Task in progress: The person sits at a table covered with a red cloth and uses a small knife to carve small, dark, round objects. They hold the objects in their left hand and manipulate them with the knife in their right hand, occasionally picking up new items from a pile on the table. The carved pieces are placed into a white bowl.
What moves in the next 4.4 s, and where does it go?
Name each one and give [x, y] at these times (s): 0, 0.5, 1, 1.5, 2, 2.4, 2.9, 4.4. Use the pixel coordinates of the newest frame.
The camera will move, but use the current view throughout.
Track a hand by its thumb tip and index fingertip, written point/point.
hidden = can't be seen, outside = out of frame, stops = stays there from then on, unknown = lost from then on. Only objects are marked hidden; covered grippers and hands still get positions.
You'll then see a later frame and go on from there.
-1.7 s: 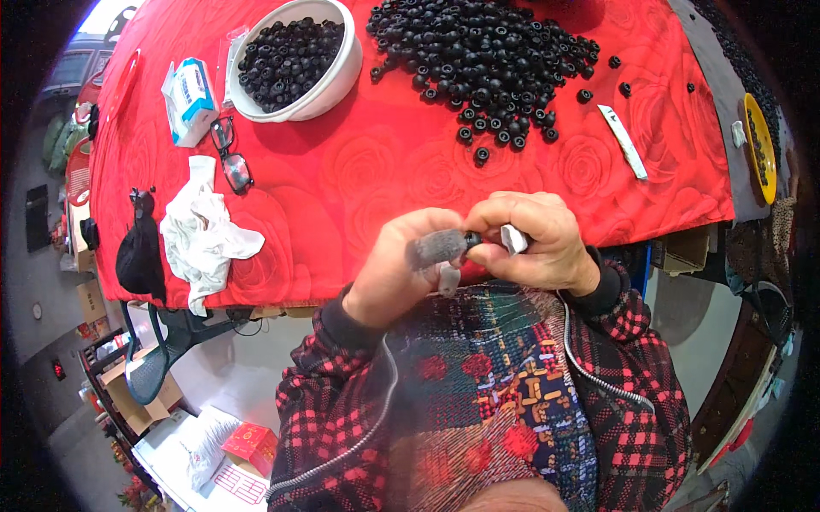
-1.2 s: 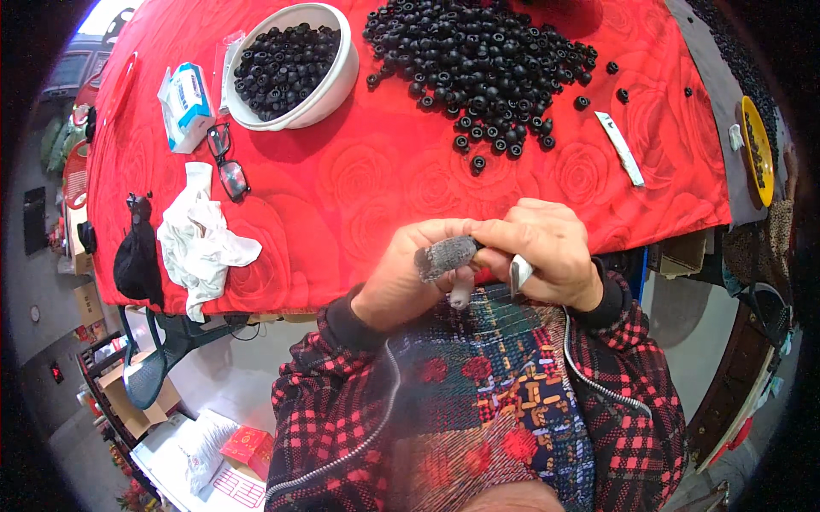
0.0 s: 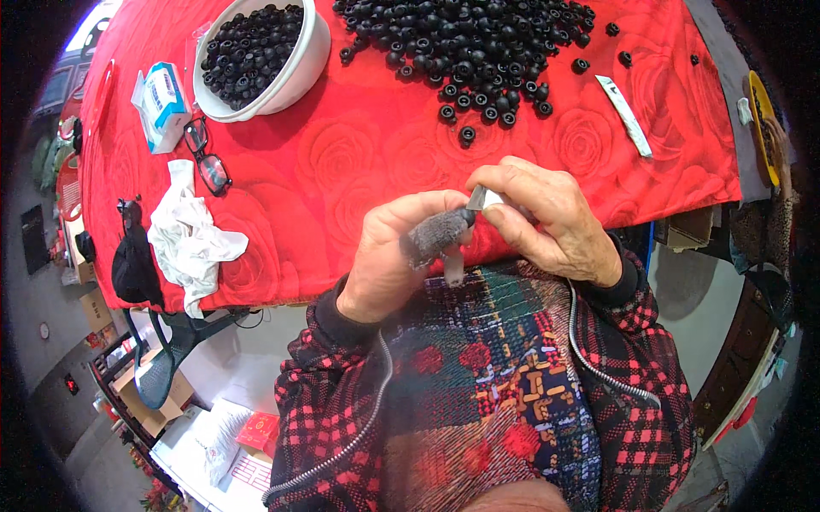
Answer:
small knife with white-wrapped handle: [484, 198] [484, 197] [484, 196] [485, 198] [484, 195] [483, 199] [467, 251] [462, 205]
small black round bead: [468, 216] [468, 216] [469, 215] [469, 216] [467, 212] [467, 215] [445, 195] [449, 221]
left hand: [446, 219]/[467, 203] [445, 217]/[467, 203] [449, 225]/[469, 206] [446, 216]/[470, 205] [448, 218]/[468, 202] [446, 213]/[470, 203] [435, 208]/[459, 200] [433, 231]/[449, 209]
right hand: [494, 214]/[478, 184] [492, 211]/[479, 186] [493, 212]/[479, 186] [491, 212]/[480, 186] [490, 213]/[478, 185] [490, 213]/[481, 189] [477, 259]/[470, 238] [476, 219]/[461, 191]

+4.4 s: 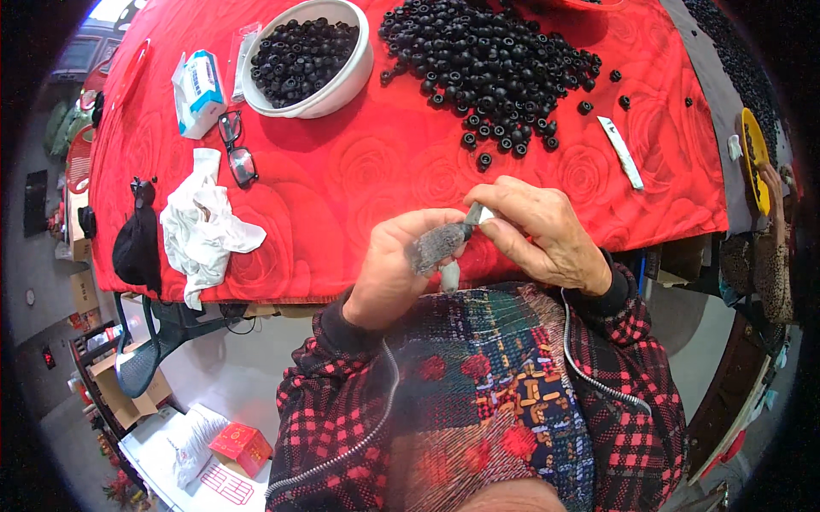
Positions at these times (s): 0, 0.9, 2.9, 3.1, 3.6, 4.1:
small knife with white-wrapped handle: [479, 215] [518, 219] [490, 216] [489, 214] stops
small black round bead: [466, 229] [466, 210] [475, 231] [474, 229] stops
left hand: [452, 236]/[467, 219] [453, 219]/[462, 203] [458, 236]/[473, 222] [457, 236]/[475, 221] [459, 229]/[475, 216] [460, 227]/[478, 218]
right hand: [490, 228]/[480, 203] [505, 240]/[494, 214] [500, 227]/[489, 204] stops

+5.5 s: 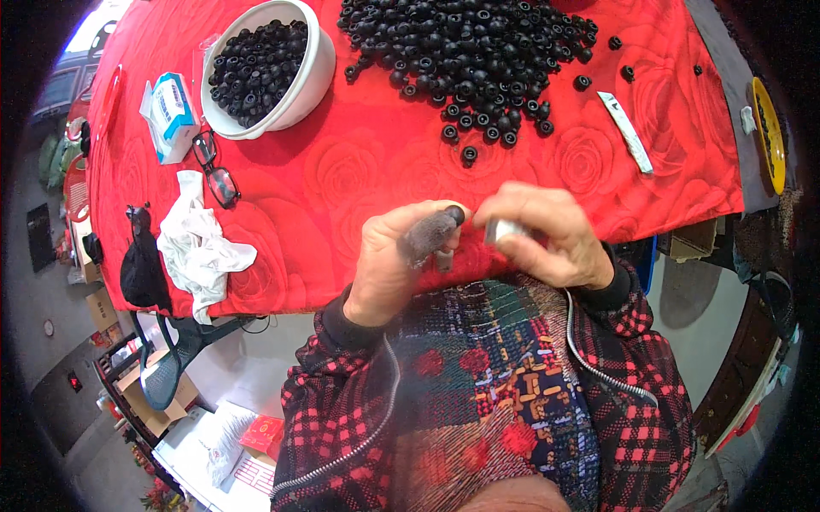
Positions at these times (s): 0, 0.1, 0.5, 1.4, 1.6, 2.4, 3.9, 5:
small knife with white-wrapped handle: [502, 232] [514, 223] [495, 275] [524, 217] [511, 224] [531, 279] [487, 225] [518, 210]
small black round bead: [455, 215] [460, 219] [472, 234] [468, 233] [468, 226] [476, 243] [465, 228] [445, 208]
left hand: [437, 217]/[457, 210] [444, 223]/[464, 217] [447, 235]/[474, 235] [464, 250]/[463, 220] [458, 242]/[455, 211] [459, 249]/[478, 235] [441, 233]/[468, 221] [408, 210]/[429, 203]
right hand: [497, 256]/[483, 233] [494, 241]/[482, 209] [482, 255]/[476, 228] [484, 233]/[483, 223] [470, 242]/[469, 218] [484, 258]/[488, 237] [492, 235]/[484, 216] [477, 207]/[485, 196]

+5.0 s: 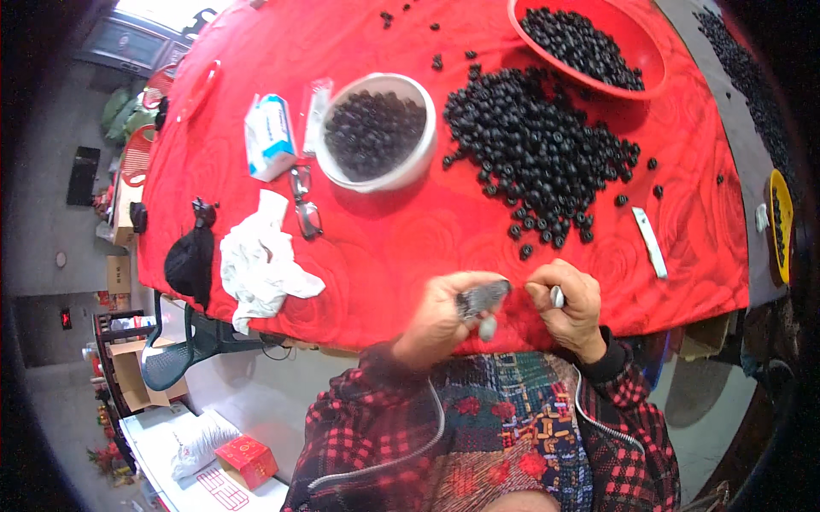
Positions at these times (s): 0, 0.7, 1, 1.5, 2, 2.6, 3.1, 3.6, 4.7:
small knife with white-wrapped handle: [557, 297] [578, 281] [579, 283] [551, 330] [556, 346] [563, 315] [536, 305] [536, 302] [555, 299]
small black round bead: [525, 251] [526, 249] [527, 263] [519, 321] [521, 331] [520, 313] [523, 314] [523, 311] [515, 295]
left hand: [476, 284]/[492, 281] [524, 255]/[522, 242] [518, 264]/[523, 262] [509, 330]/[520, 330] [507, 319]/[523, 331] [506, 315]/[525, 307] [505, 316]/[525, 305] [505, 314]/[522, 302] [501, 299]/[514, 287]
right hand: [527, 290]/[535, 283] [554, 271]/[560, 268] [548, 281]/[554, 270] [520, 331]/[522, 308] [519, 339]/[524, 317] [554, 326]/[547, 300] [539, 312]/[538, 296] stops

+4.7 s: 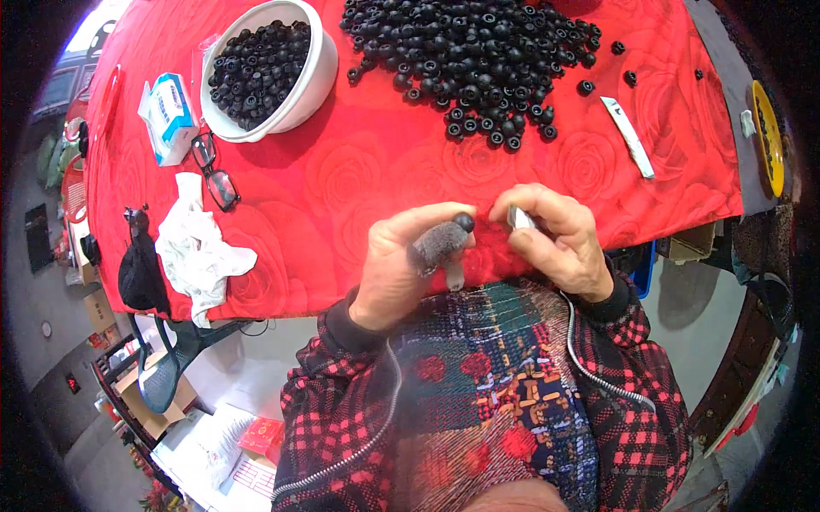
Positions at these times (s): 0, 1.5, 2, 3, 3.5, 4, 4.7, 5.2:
small knife with white-wrapped handle: [519, 219] [489, 230] [486, 229] [484, 222] [514, 238] [509, 277] [514, 212] [524, 208]
small black round bead: [464, 223] [470, 248] [472, 244] [471, 237] [458, 221] [469, 227] hidden hidden
small black round bead: [455, 131] [455, 131] [455, 131] [455, 131] [455, 131] [455, 131] [455, 131] [462, 169]
left hand: [449, 229]/[464, 211] [447, 244]/[476, 243] [442, 235]/[477, 236] [444, 236]/[473, 232] [429, 213]/[465, 223] [442, 225]/[463, 223] [424, 137]/[414, 123] [450, 171]/[465, 159]
right hand: [505, 240]/[498, 223] [498, 237]/[488, 223] [495, 238]/[485, 227] [493, 231]/[486, 221] [488, 257]/[486, 224] [476, 246]/[483, 225] [494, 200]/[505, 189] [496, 204]/[502, 183]

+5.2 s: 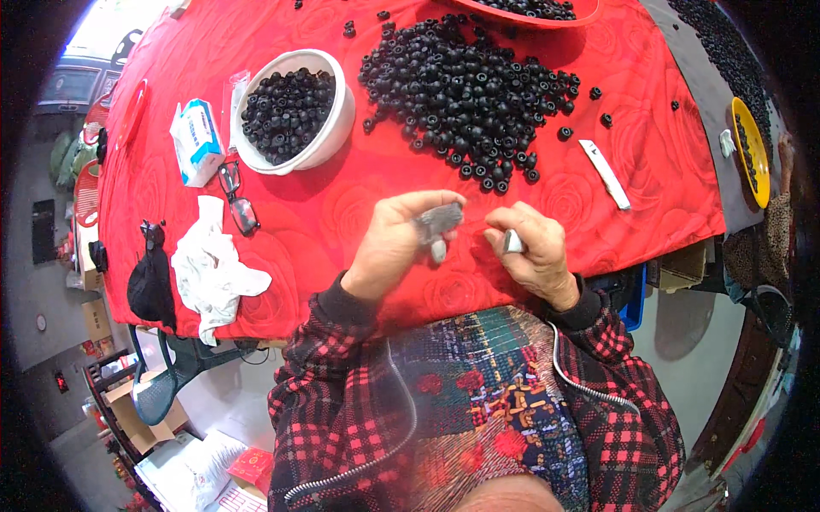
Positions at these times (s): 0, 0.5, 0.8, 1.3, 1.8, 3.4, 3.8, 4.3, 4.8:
small knife with white-wrapped handle: [511, 242] [503, 263] [509, 280] [508, 310] [505, 322] [480, 262] [502, 274] [498, 260] [507, 308]
small black round bead: [457, 209] [469, 265] [469, 280] [472, 286] [471, 277] [469, 274] [454, 250] [466, 261] [469, 278]
left hand: [448, 210]/[461, 201] [459, 269]/[473, 270] [461, 280]/[473, 287] [460, 283]/[475, 288] [458, 277]/[481, 273] [452, 281]/[468, 264] [441, 254]/[461, 248] [453, 274]/[458, 257] [453, 273]/[475, 272]
right hand: [487, 240]/[492, 220] [474, 278]/[467, 255] [474, 293]/[469, 267] [473, 305]/[469, 272] [477, 295]/[478, 270] [487, 268]/[479, 256] [492, 290]/[483, 275] [469, 273]/[467, 254] [476, 300]/[471, 268]

